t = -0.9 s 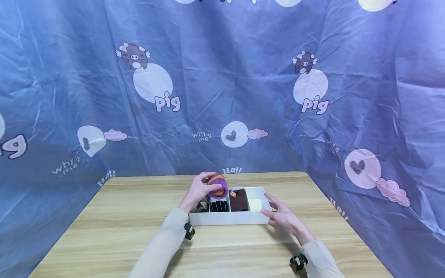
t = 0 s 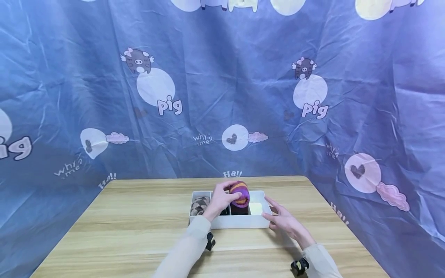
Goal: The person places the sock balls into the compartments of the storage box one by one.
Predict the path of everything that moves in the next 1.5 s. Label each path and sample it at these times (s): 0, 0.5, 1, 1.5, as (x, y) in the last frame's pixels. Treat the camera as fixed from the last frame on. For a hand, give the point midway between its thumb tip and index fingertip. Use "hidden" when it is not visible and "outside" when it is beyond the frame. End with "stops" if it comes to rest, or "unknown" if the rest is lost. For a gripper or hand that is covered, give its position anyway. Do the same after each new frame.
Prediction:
purple and orange striped sock ball: (240, 195) (251, 197) (258, 199) (260, 203)
left hand: (245, 190) (255, 193) (263, 196) (265, 199)

